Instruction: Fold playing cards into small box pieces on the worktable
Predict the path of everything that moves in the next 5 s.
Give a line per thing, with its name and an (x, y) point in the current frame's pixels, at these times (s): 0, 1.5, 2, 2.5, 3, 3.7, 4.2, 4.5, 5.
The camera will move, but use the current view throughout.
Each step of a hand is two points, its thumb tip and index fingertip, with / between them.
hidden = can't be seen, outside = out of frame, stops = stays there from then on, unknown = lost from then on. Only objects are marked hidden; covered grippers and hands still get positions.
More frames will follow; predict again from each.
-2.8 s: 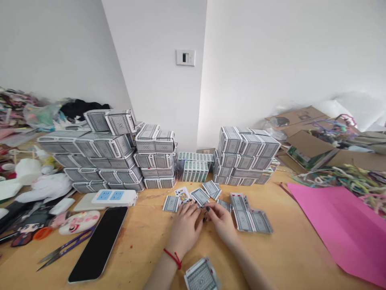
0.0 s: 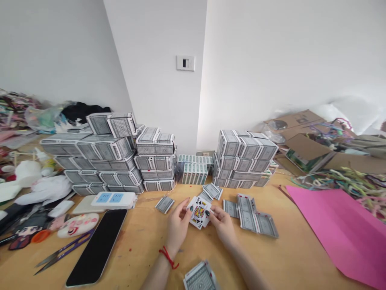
left hand: (191, 210)/(192, 203) (192, 211)/(197, 209) (193, 212)/(198, 212) (196, 212)/(201, 210) (198, 212)/(200, 209) (198, 212)/(196, 216) (194, 208)/(195, 212) (195, 210)/(192, 216) (192, 211)/(192, 216)
right hand: (208, 212)/(204, 210) (210, 211)/(203, 209) (210, 213)/(203, 212) (210, 212)/(203, 213) (209, 212)/(203, 212) (209, 215)/(204, 216) (207, 215)/(201, 215) stops

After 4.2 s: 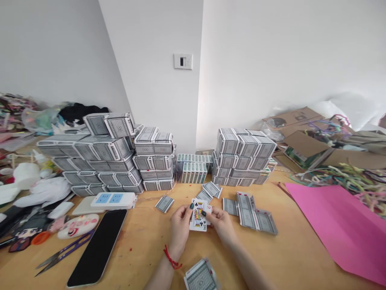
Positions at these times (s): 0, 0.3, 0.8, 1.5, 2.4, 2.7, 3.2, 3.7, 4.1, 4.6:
left hand: (194, 207)/(195, 211) (194, 209)/(192, 215) (192, 210)/(192, 214) (194, 211)/(199, 210) (194, 212)/(193, 222) (193, 211)/(193, 222) (195, 211)/(195, 221) (195, 212)/(198, 215) (195, 212)/(197, 217) (198, 216)/(202, 219)

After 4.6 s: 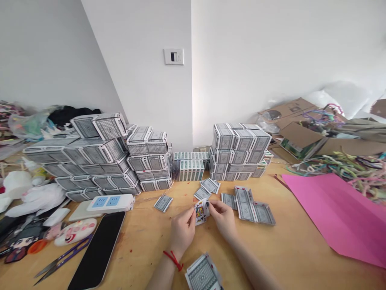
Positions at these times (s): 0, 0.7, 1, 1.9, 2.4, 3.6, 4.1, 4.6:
left hand: (196, 213)/(200, 216) (197, 216)/(201, 210) (195, 214)/(198, 211) (195, 213)/(198, 213) (195, 212)/(197, 216) (192, 210)/(195, 213) stops
right hand: (207, 205)/(205, 205) (210, 206)/(208, 206) (208, 205)/(204, 204) (206, 207)/(206, 213) (205, 209)/(206, 215) stops

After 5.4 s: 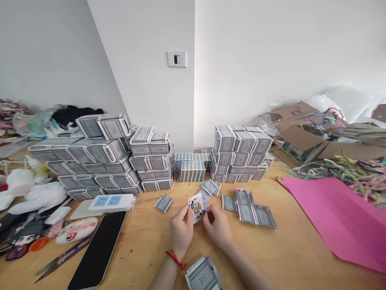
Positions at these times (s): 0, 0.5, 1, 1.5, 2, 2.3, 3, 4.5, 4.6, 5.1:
pair of playing cards with king face: (197, 207) (198, 207) (200, 213) (202, 217) (204, 219) (205, 221) (201, 214) (201, 217) (201, 218) (194, 222)
left hand: (192, 209)/(194, 215) (193, 209)/(195, 217) (196, 211)/(197, 219) (197, 213)/(199, 223) (200, 217)/(201, 228) (201, 220)/(203, 224) (195, 212)/(197, 222) (196, 214)/(195, 223) (196, 213)/(198, 217) (198, 209)/(201, 206)
right hand: (206, 213)/(206, 217) (206, 212)/(204, 214) (206, 210)/(204, 213) (207, 209)/(208, 215) (208, 209)/(208, 216) (207, 209)/(209, 219) (210, 205)/(206, 212) (205, 209)/(205, 221) (204, 210)/(205, 222) (200, 216)/(200, 228)

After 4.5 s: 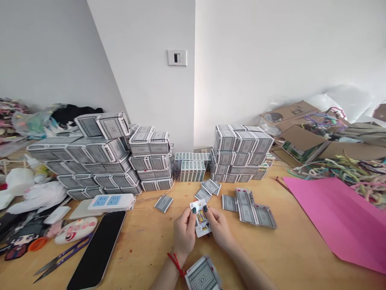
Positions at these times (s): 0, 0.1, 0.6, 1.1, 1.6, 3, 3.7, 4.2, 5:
pair of playing cards with king face: (201, 217) (200, 219) (194, 222) (191, 221) (191, 221) (200, 214) (199, 215) (199, 216) (201, 219)
left hand: (196, 214)/(195, 223) (196, 213)/(197, 217) (198, 209)/(201, 206) (196, 206)/(199, 209) (197, 206)/(199, 209) (192, 208)/(194, 200) (192, 209)/(195, 201) (194, 208)/(197, 204) (196, 210)/(198, 208)
right hand: (205, 210)/(205, 221) (204, 211)/(205, 222) (200, 216)/(200, 229) (201, 219)/(197, 231) (196, 220)/(197, 233) (206, 209)/(202, 198) (206, 208)/(200, 202) (207, 208)/(201, 204) (207, 210)/(205, 210)

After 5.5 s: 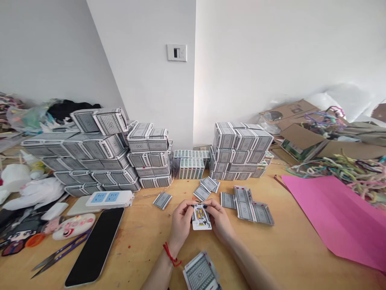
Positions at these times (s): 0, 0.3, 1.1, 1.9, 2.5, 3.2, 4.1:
pair of playing cards with king face: (201, 217) (198, 217) (196, 218) (197, 225) (196, 226) (196, 227) (198, 218)
left hand: (193, 208)/(197, 207) (192, 208)/(197, 207) (190, 208)/(197, 204) (194, 210)/(197, 217) (196, 211)/(196, 220) (195, 209)/(196, 219) (196, 208)/(198, 212)
right hand: (205, 208)/(204, 207) (206, 204)/(202, 204) (203, 207)/(202, 209) (201, 212)/(200, 215) (198, 215)/(199, 217) (196, 215)/(200, 219) (201, 210)/(202, 220)

